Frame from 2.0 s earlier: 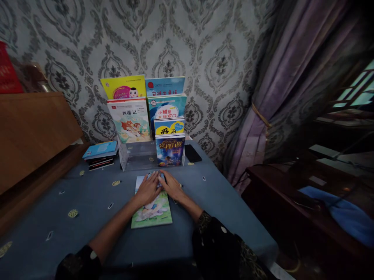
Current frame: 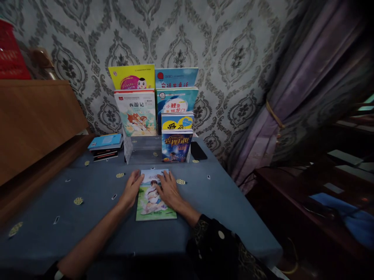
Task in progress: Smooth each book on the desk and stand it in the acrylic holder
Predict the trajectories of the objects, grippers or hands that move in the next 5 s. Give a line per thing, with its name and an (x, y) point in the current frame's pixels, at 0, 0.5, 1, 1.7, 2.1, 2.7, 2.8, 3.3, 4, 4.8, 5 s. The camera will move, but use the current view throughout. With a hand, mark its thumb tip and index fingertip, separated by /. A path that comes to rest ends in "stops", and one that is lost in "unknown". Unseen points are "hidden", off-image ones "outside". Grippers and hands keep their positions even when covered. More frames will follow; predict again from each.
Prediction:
green and white illustrated book: (156, 194) (157, 193) (158, 187) (152, 175) (156, 174) (156, 173) (156, 172) (149, 166) (134, 122) (139, 132) (139, 134)
left hand: (142, 174)/(141, 170) (147, 171)/(147, 174) (150, 160)/(156, 161) (150, 185)/(147, 173) (149, 185)/(146, 170) (146, 187)/(147, 172) (146, 187)/(147, 172) (140, 181)/(142, 168) (128, 133)/(127, 126) (126, 129)/(126, 130) (125, 129)/(125, 132)
right hand: (155, 184)/(157, 176) (157, 180)/(159, 171) (166, 163)/(159, 162) (156, 182)/(161, 171) (167, 188)/(169, 175) (169, 187)/(169, 176) (169, 187)/(168, 175) (162, 176)/(161, 168) (149, 132)/(147, 129) (149, 138)/(150, 127) (149, 139)/(150, 129)

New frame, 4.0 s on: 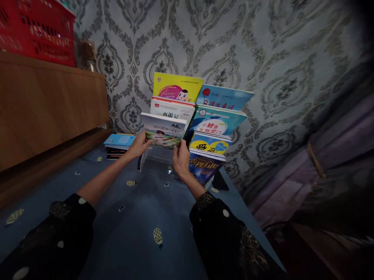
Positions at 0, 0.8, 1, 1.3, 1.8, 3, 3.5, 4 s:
green and white illustrated book: (163, 131) (163, 142) (163, 144) stops
light blue paperback book: (120, 141) (120, 141) (120, 141) (120, 141) (120, 141) hidden (111, 160) (129, 202)
left hand: (152, 140)/(152, 132) (150, 136)/(149, 136) (149, 136)/(148, 138) (148, 139)/(146, 144) (137, 145)/(139, 142) unknown
right hand: (176, 146)/(174, 142) (171, 151)/(175, 140) (171, 152)/(175, 141) (171, 157)/(175, 144) (165, 173)/(168, 159) (154, 196)/(151, 188) (154, 193)/(150, 188) (157, 199)/(153, 192)

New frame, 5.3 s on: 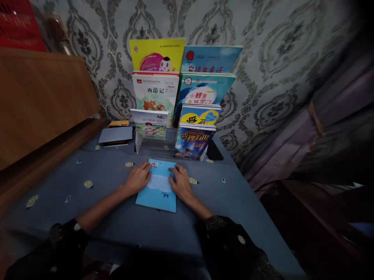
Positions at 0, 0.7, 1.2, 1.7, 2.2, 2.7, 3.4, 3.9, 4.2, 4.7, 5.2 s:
left hand: (150, 172)/(152, 166) (152, 168)/(154, 162) (153, 167)/(156, 162) (160, 170)/(161, 163) (162, 169)/(164, 163) (166, 169)/(167, 164) (167, 169)/(171, 164) (168, 170)/(174, 165) (169, 170)/(174, 164) (170, 170)/(175, 165) (171, 171)/(178, 166)

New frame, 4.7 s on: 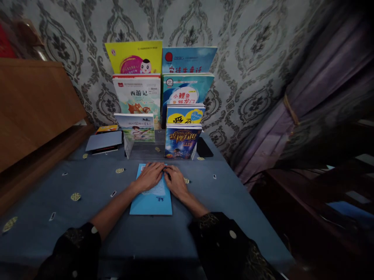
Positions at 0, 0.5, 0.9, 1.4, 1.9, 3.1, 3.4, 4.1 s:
left hand: (162, 172)/(167, 166) (163, 173)/(169, 167) (163, 173)/(170, 167) (163, 173)/(168, 167) (155, 173)/(158, 168) (164, 174)/(169, 168) (165, 174)/(170, 168) (164, 180)/(172, 176)
right hand: (165, 173)/(161, 170) (167, 173)/(163, 171) (168, 173)/(163, 171) (167, 173)/(163, 172) (167, 173)/(163, 172) (169, 173)/(165, 170) (170, 173)/(167, 165) (171, 176)/(164, 165)

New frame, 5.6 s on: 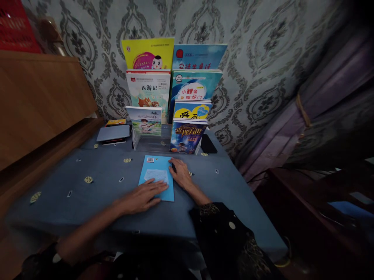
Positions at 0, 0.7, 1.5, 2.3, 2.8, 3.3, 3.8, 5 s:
light blue paperback book: (157, 178) (157, 178) (156, 179) (144, 182) (147, 179) stops
left hand: (160, 200)/(171, 188) (148, 170)/(152, 162) (141, 201)/(148, 185) (162, 201)/(169, 193) (145, 176)/(146, 169) (140, 169)/(140, 163) (143, 171)/(144, 164) (159, 173)/(161, 167)
right hand: (170, 167)/(167, 162) (170, 168)/(167, 162) (170, 174)/(166, 170) (154, 171)/(145, 168) (165, 174)/(162, 168) stops

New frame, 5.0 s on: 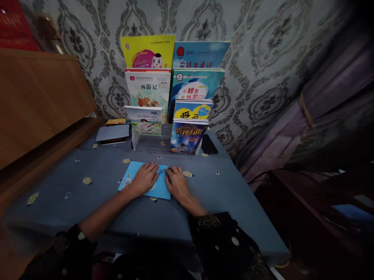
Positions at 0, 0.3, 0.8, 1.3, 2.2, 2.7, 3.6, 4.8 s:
light blue paperback book: (146, 180) (146, 180) (146, 180) (146, 180) (146, 180) (146, 180) (149, 173) (154, 181)
left hand: (158, 174)/(160, 167) (159, 175)/(163, 169) (163, 175)/(167, 169) (165, 174)/(170, 169) (164, 176)/(174, 170) (167, 190)/(175, 184) (171, 188)/(175, 174) (147, 167)/(148, 164)
right hand: (165, 175)/(162, 170) (166, 175)/(163, 170) (168, 173)/(165, 171) (173, 170)/(169, 165) (175, 170)/(172, 160) (175, 170)/(171, 161) (174, 169)/(169, 164) (172, 170)/(168, 163)

